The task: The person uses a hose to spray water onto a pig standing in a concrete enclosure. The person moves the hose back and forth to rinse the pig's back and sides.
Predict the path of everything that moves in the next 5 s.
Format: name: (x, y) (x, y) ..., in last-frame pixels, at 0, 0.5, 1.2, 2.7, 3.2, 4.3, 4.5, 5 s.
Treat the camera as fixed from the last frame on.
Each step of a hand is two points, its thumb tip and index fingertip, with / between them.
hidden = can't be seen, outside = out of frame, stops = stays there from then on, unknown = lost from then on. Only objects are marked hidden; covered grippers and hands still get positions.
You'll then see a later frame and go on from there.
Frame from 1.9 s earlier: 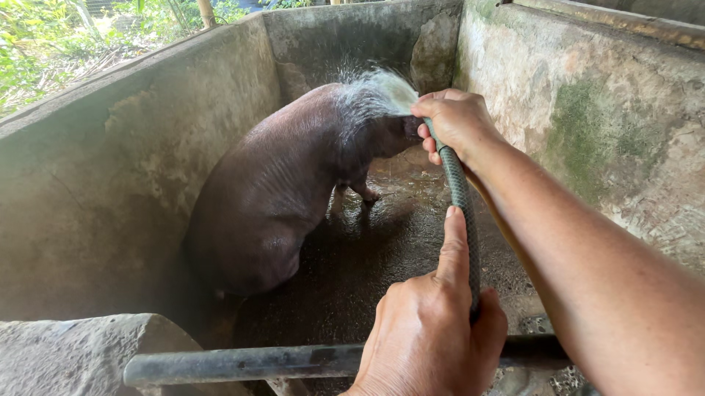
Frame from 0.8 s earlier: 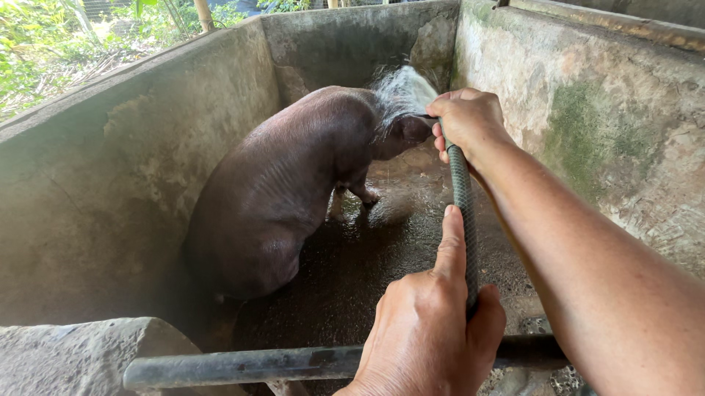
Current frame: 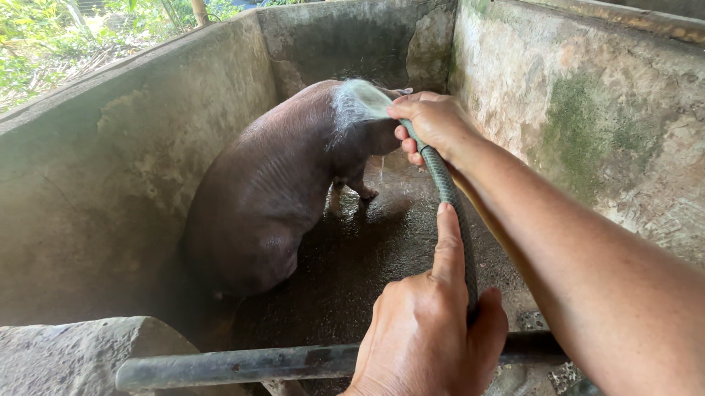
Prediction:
left hand: (487, 306)/(430, 218) (488, 323)/(436, 222) (487, 329)/(442, 225) (496, 326)/(448, 229) (493, 320)/(442, 221) (484, 316)/(431, 211) (484, 315)/(431, 214) (478, 285)/(439, 192)
right hand: (394, 109)/(391, 109) (369, 116)/(371, 124) (356, 143)/(351, 146) (362, 154)/(358, 159) (382, 125)/(379, 127) (404, 107)/(404, 110) (406, 109)/(407, 110) (423, 105)/(423, 109)

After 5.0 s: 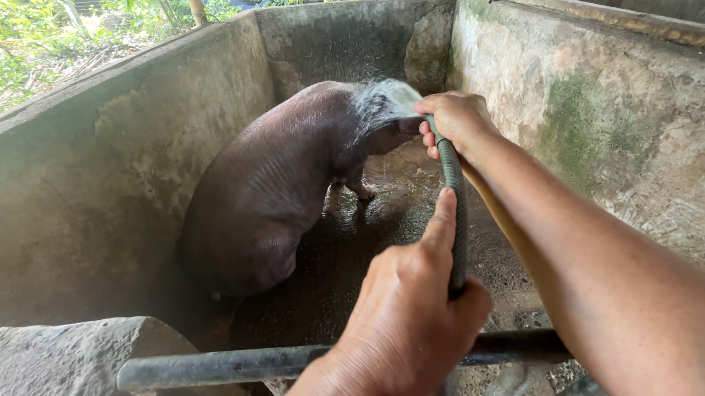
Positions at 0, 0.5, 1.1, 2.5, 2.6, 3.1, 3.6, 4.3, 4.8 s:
green garden hose: (457, 191) (445, 210) (429, 210) (426, 215) (425, 216) (427, 217) (439, 200) (456, 197) (452, 237)
left hand: (472, 283)/(434, 192) (444, 268)/(426, 184) (424, 295)/(404, 210) (456, 331)/(411, 241) (455, 333)/(410, 241) (462, 340)/(413, 244) (460, 310)/(420, 215) (466, 289)/(427, 204) (476, 293)/(433, 221)
right hand: (419, 106)/(418, 110) (435, 115)/(432, 123) (403, 125)/(401, 127) (355, 148)/(348, 151) (352, 153)/(348, 159) (346, 166)/(348, 176) (373, 128)/(372, 136) (406, 136)/(408, 148) (390, 184)/(396, 193)

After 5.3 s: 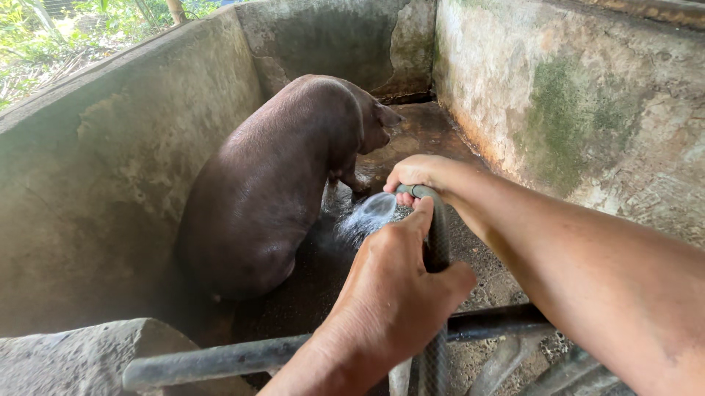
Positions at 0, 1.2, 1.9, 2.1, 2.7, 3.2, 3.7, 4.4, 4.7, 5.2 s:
green garden hose: (438, 236) (454, 222) (501, 225) (514, 226) (575, 241) (526, 239) (468, 238) (411, 245) (392, 252) (359, 263)
left hand: (460, 271)/(441, 256) (470, 276)/(457, 210) (524, 274)/(508, 207) (536, 280)/(529, 212) (619, 300)/(606, 234) (564, 296)/(551, 221) (492, 295)/(471, 212) (417, 309)/(397, 225) (397, 320)/(379, 236) (366, 342)/(333, 251)
right hand: (386, 187)/(395, 192) (431, 174)/(432, 179) (487, 166)/(488, 169) (498, 168)/(501, 172) (557, 178)/(563, 184) (508, 181)/(511, 187) (448, 180)/(449, 186) (390, 187)/(391, 192) (366, 195)/(368, 200) (311, 209)/(315, 215)

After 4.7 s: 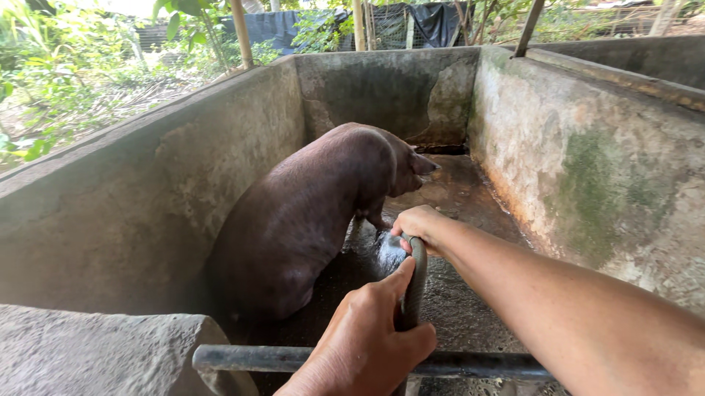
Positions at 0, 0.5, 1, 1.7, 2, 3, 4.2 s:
green garden hose: (416, 282) (386, 287) (390, 280) (427, 246) (448, 239) (455, 219) (460, 217)
left hand: (421, 334)/(409, 263) (392, 349)/(368, 271) (397, 356)/(374, 273) (438, 331)/(411, 248) (460, 320)/(434, 234) (463, 302)/(434, 205) (461, 302)/(440, 199)
right hand: (395, 228)/(396, 234) (345, 235)/(348, 241) (339, 218)/(345, 228) (383, 179)/(386, 185) (409, 163)/(410, 167) (415, 132)/(418, 131) (425, 124)/(429, 123)

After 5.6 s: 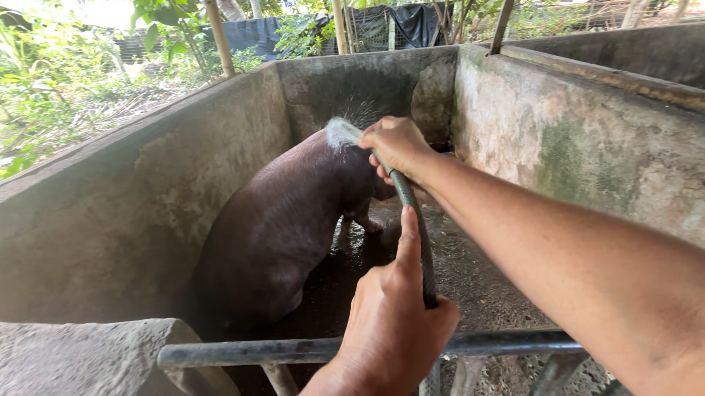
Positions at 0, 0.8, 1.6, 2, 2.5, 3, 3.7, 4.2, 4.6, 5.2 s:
green garden hose: (418, 218) (388, 235) (380, 244) (380, 260) (377, 273) (382, 284) (397, 241) (405, 229) (415, 230) (426, 236)
left hand: (436, 309)/(392, 214) (413, 343)/(372, 244) (417, 353)/(366, 254) (419, 372)/(364, 271) (420, 383)/(361, 288) (426, 391)/(373, 296) (421, 352)/(382, 248) (408, 313)/(386, 216) (418, 319)/(393, 226) (429, 316)/(404, 220)
right hand: (361, 142)/(363, 139) (336, 172)/(341, 169) (320, 185)/(323, 182) (315, 205)/(319, 202) (305, 227)/(307, 224) (304, 249)/(305, 247) (347, 184)/(348, 181) (370, 143)/(375, 141) (382, 148)/(388, 145) (391, 149)/(397, 146)

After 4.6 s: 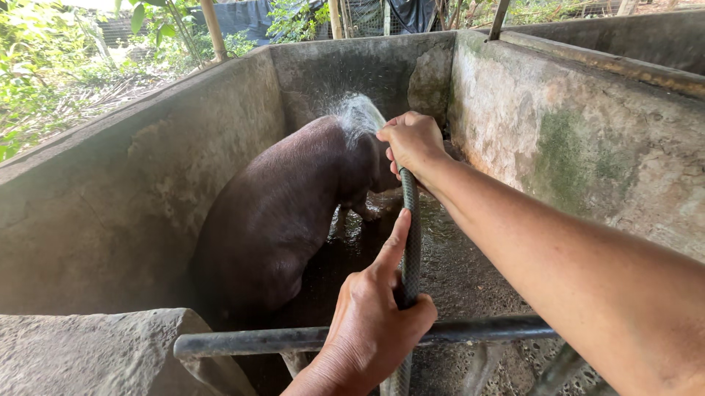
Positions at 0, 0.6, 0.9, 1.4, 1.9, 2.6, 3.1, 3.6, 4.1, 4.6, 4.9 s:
green garden hose: (414, 218) (425, 224) (427, 226) (410, 230) (399, 241) (410, 224) (397, 218) (384, 219) stops
left hand: (417, 306)/(392, 213) (429, 303)/(404, 207) (437, 302)/(410, 204) (409, 306)/(395, 215) (401, 316)/(385, 220) (429, 318)/(393, 221) (428, 311)/(379, 225) (424, 313)/(369, 227) stops
right hand: (380, 134)/(387, 131) (390, 135)/(395, 133) (391, 140)/(397, 138) (392, 142)/(396, 141) (371, 146)/(375, 143) (358, 153)/(363, 150) (337, 160)/(340, 158) (318, 173)/(321, 173) (314, 183)/(315, 182) (309, 192)/(307, 190) (309, 201)/(309, 200)

